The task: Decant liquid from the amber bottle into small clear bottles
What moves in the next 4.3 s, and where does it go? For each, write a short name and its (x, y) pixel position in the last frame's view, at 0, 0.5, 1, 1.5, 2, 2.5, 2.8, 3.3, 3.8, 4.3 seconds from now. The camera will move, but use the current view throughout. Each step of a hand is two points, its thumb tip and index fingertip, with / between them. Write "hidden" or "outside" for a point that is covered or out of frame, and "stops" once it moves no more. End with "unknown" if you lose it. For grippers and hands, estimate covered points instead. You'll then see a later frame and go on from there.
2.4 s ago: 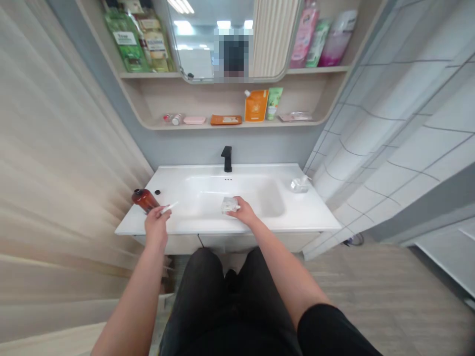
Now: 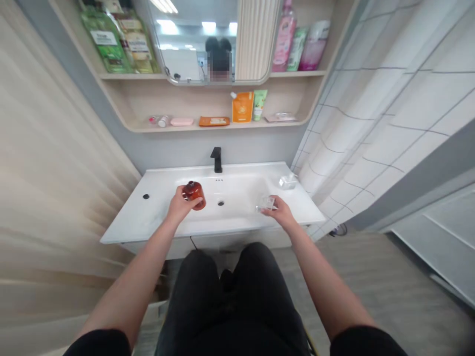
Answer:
amber bottle: (194, 195) (287, 195) (293, 194) (293, 194) (293, 194) (290, 191) (245, 194) (231, 203) stops
small clear bottle: (266, 203) (320, 215) (304, 214) (234, 210) (207, 205) (198, 201) (200, 198) (210, 201) (212, 204) (212, 205)
left hand: (202, 199)/(190, 188) (291, 203)/(285, 187) (272, 212)/(274, 196) (235, 223)/(234, 204) (211, 214)/(207, 202) (203, 208)/(197, 198) (206, 205)/(202, 195) (212, 209)/(207, 197) (215, 213)/(210, 198) (215, 213)/(212, 198)
right hand: (261, 210)/(267, 200) (313, 221)/(319, 211) (298, 221)/(301, 209) (235, 221)/(234, 202) (272, 206)/(277, 204) (277, 197)/(291, 187) (242, 204)/(246, 189) (233, 213)/(230, 197) stops

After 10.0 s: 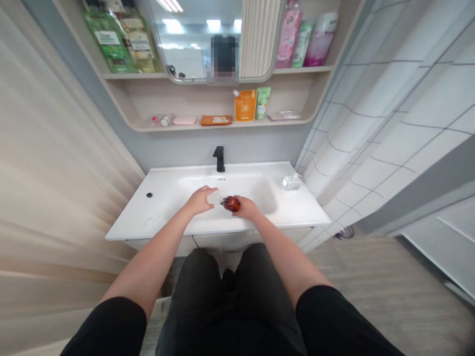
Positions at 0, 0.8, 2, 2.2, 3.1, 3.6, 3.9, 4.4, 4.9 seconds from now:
small clear bottle: (215, 199) (214, 197) (217, 194) (217, 194) (219, 190) (221, 189) (222, 188) (224, 187) (229, 186)
left hand: (213, 205)/(219, 189) (214, 204)/(220, 188) (215, 200)/(222, 186) (215, 199)/(223, 186) (216, 195)/(226, 184) (217, 193)/(227, 185) (218, 191)/(227, 186) (218, 190)/(231, 182) (222, 189)/(235, 182)

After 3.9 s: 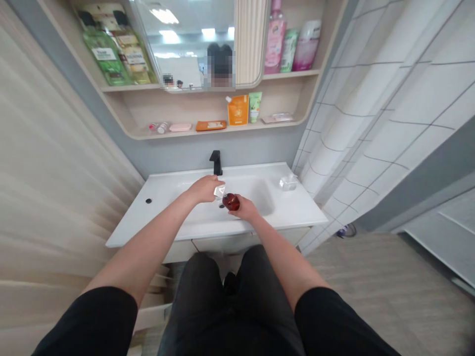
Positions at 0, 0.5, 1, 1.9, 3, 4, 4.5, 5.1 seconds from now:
amber bottle: (232, 202) (231, 201) (232, 200) (232, 200) (232, 200) (251, 195) (297, 197) (296, 198)
small clear bottle: (219, 191) (221, 190) (225, 189) (231, 188) (227, 188) (204, 204) stops
left hand: (215, 195)/(224, 189) (214, 194)/(227, 184) (219, 193)/(231, 185) (227, 191)/(237, 186) (221, 192)/(232, 184) (207, 210)/(196, 201) (208, 212)/(199, 203) (210, 213)/(203, 201)
right hand: (229, 213)/(232, 197) (229, 213)/(232, 196) (229, 212)/(234, 197) (229, 209)/(235, 194) (228, 210)/(235, 195) (245, 205)/(253, 191) (286, 202)/(299, 193) (264, 210)/(265, 205)

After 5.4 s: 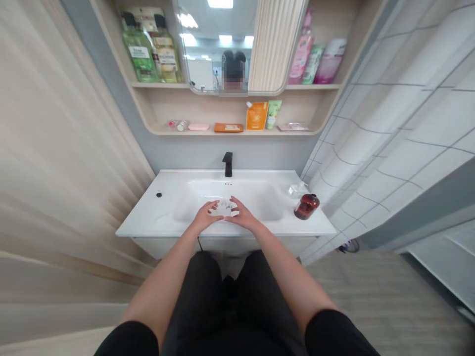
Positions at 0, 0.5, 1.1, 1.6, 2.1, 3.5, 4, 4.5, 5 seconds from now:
small clear bottle: (224, 209) (239, 207) (236, 211) (238, 209) stops
white pump top with tube: (160, 220) (160, 220) (160, 219) (195, 209) (226, 201) (237, 206) stops
left hand: (222, 217)/(219, 202) (219, 212)/(218, 203) (167, 218)/(156, 212) (201, 211)/(197, 208) (226, 204)/(229, 200) (235, 209)/(239, 205) (238, 208)/(237, 202) (238, 213)/(239, 204) (238, 212)/(237, 200)
right hand: (225, 219)/(229, 199) (237, 213)/(243, 206) (236, 219)/(240, 209) stops

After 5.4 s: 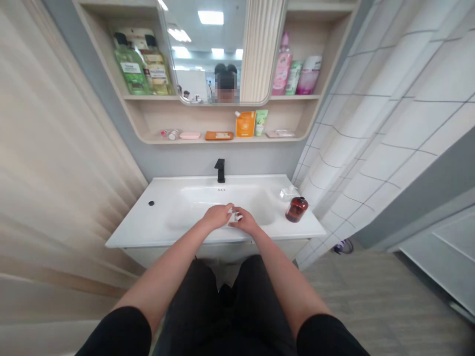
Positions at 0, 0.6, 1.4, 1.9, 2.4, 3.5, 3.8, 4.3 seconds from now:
small clear bottle: (234, 217) (233, 215) (141, 221) hidden hidden (137, 222) stops
white pump top with tube: (231, 210) (229, 209) (134, 219) hidden hidden (127, 216) stops
small black cap: (151, 203) (151, 203) (151, 203) (151, 201) hidden (199, 216) stops
left hand: (230, 214)/(232, 208) (232, 215)/(231, 200) (154, 222)/(136, 217) (151, 202)/(149, 198) unknown
right hand: (229, 224)/(231, 211) (230, 223)/(231, 209) (233, 217)/(231, 212) (234, 216)/(235, 218) (235, 216)/(237, 218) (247, 216)/(248, 213) (291, 215)/(308, 214) (283, 207)/(296, 204)

